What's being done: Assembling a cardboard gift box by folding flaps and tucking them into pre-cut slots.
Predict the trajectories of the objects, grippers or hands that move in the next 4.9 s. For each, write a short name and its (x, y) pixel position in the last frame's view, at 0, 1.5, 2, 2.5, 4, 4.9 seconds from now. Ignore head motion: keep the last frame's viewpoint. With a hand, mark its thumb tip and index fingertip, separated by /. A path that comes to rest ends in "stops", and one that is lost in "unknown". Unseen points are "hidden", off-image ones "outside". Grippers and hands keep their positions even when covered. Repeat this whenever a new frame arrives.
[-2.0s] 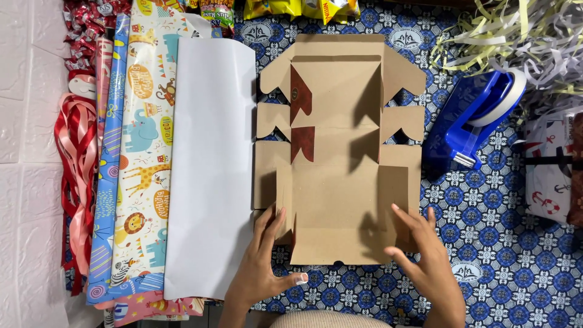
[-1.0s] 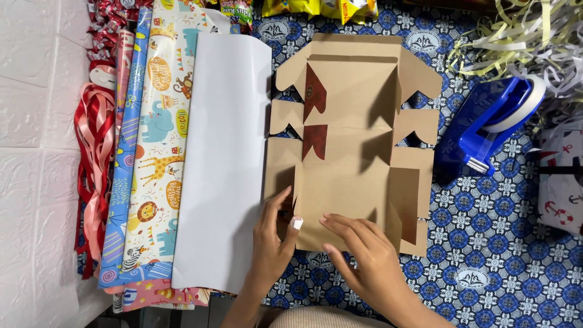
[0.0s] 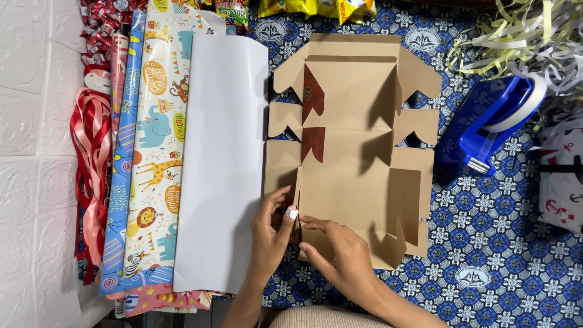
left hand: (293, 209)/(290, 188) (299, 210)/(295, 192) (299, 212)/(296, 194) (298, 211)/(299, 196) (403, 212)/(421, 200) (398, 188)/(406, 190)
right hand: (301, 245)/(307, 223) (303, 230)/(305, 212) (304, 224)/(309, 214) (305, 216)/(316, 213) (402, 231)/(405, 224) (415, 238)/(424, 240)

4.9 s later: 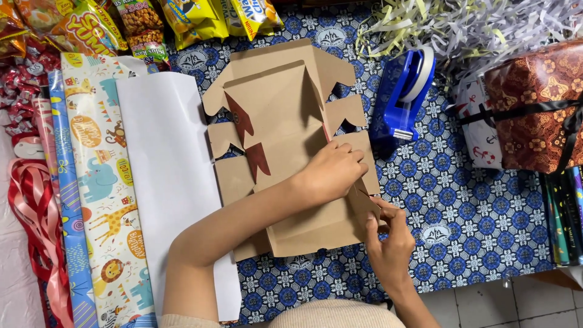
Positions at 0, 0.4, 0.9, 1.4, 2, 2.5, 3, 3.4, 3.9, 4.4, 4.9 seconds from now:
brown cardboard gift box with red flaps: (293, 162) (293, 162) (293, 161) (292, 161) (291, 151) (290, 160) (291, 158) (292, 148) (294, 126) stops
left hand: (349, 174)/(357, 174) (351, 180)/(355, 175) (354, 182)/(356, 175) (349, 186)/(355, 178) (322, 179)/(330, 155) (259, 175)/(246, 155) (252, 180)/(254, 146) (253, 162)/(237, 134) (249, 130)/(236, 112) (244, 126)/(241, 126) (245, 134)/(223, 97)
right hand: (371, 215)/(379, 215) (368, 214)/(376, 216) (365, 208)/(370, 209) (355, 201)/(364, 202) (344, 200)/(357, 191) (336, 154)/(334, 138) (327, 157)/(326, 139) (334, 130)/(334, 110) (331, 112)/(336, 93) (331, 103)/(327, 102) (337, 115)/(343, 83)

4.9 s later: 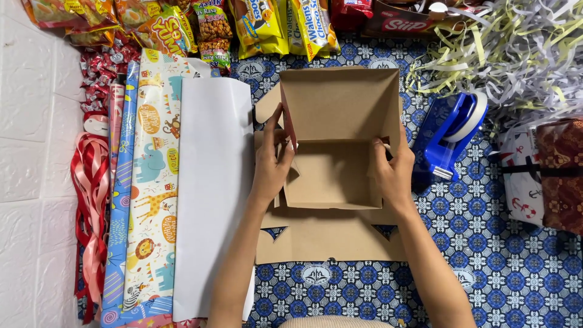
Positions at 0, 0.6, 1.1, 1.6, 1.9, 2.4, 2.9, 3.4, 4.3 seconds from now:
brown cardboard gift box with red flaps: (335, 144) (332, 149) (330, 153) (327, 156) (327, 156) (328, 156) (330, 157) (329, 152) (328, 149)
left hand: (290, 145)/(277, 109) (298, 146)/(305, 120) (295, 149)/(310, 127) (300, 152)/(315, 132) (302, 151)/(316, 135) (303, 151)/(314, 132) (302, 151)/(312, 128) (282, 180)/(266, 146) (278, 180)/(277, 158)
right hand: (380, 141)/(392, 113) (367, 144)/(364, 113) (358, 145)/(348, 128) (338, 151)/(331, 136) (331, 146)/(322, 135) (313, 150)/(311, 133) (313, 146)/(306, 132) (299, 160)/(291, 156) (292, 159)/(293, 157)

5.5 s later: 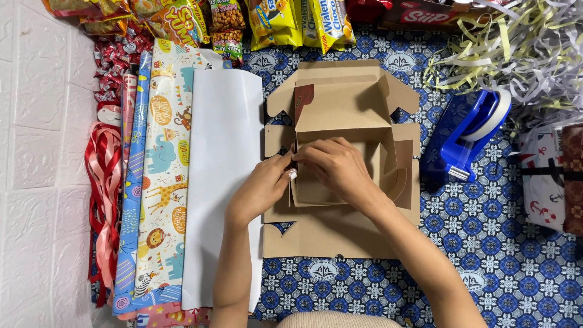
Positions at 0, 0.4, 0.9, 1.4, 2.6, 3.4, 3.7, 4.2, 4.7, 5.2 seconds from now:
left hand: (290, 170)/(292, 157) (292, 168)/(294, 158) (295, 167)/(292, 155) (292, 165)/(289, 150) (297, 165)/(292, 136) (294, 162)/(289, 135) (294, 164)/(289, 136) (295, 163)/(290, 134) (298, 163)/(293, 136) (298, 164)/(294, 138)
right hand: (301, 159)/(303, 163) (302, 164)/(302, 165) (301, 164)/(298, 163) (309, 172)/(305, 166) (403, 167)/(404, 137) (400, 166)/(389, 154) (396, 174)/(391, 156) (400, 172)/(401, 133) (390, 166)/(391, 141) (393, 160)/(393, 142)

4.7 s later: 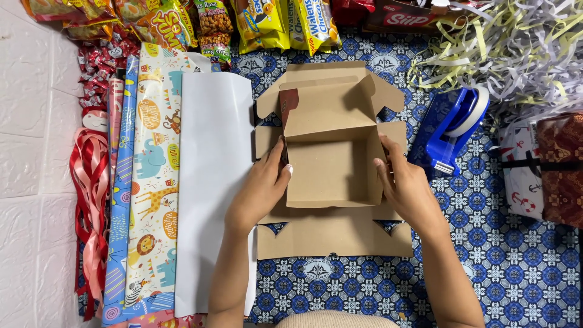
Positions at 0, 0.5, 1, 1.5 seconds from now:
left hand: (288, 163)/(283, 137) (289, 164)/(284, 139) (284, 146)/(278, 124) (294, 140)/(292, 106)
right hand: (378, 163)/(378, 139) (381, 157)/(380, 140) (381, 151)/(384, 119) (379, 137)/(378, 112)

